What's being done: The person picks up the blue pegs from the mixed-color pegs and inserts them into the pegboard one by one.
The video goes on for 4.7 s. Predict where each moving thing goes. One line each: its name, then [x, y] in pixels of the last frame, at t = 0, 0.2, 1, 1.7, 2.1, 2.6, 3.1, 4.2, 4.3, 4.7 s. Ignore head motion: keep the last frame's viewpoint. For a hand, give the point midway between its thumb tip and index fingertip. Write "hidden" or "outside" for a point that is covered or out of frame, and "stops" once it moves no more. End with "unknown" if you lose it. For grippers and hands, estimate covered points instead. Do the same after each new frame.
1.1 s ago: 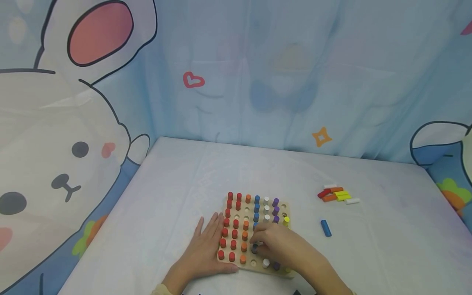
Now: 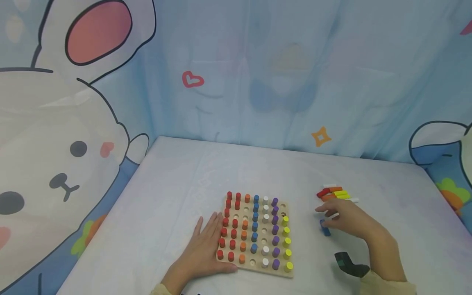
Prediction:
blue wooden peg: [325, 229] [325, 229] [324, 226] [318, 216] [316, 213] [318, 211] [316, 212] [305, 209] [303, 209] [292, 214]
right hand: [328, 218] [333, 221] [331, 225] [325, 216] [323, 213] [325, 212] [324, 210] [315, 209] [312, 209] [302, 215]

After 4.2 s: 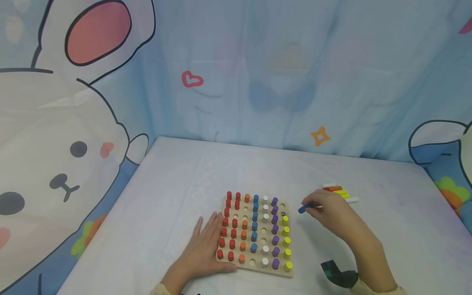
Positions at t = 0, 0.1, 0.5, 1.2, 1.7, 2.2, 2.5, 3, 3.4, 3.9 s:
blue wooden peg: [305, 208] [302, 208] [292, 214] [270, 231] [258, 248] [255, 255] [253, 259] [253, 259] [253, 259] hidden
right hand: [314, 208] [312, 209] [302, 215] [280, 233] [267, 250] [262, 258] stops

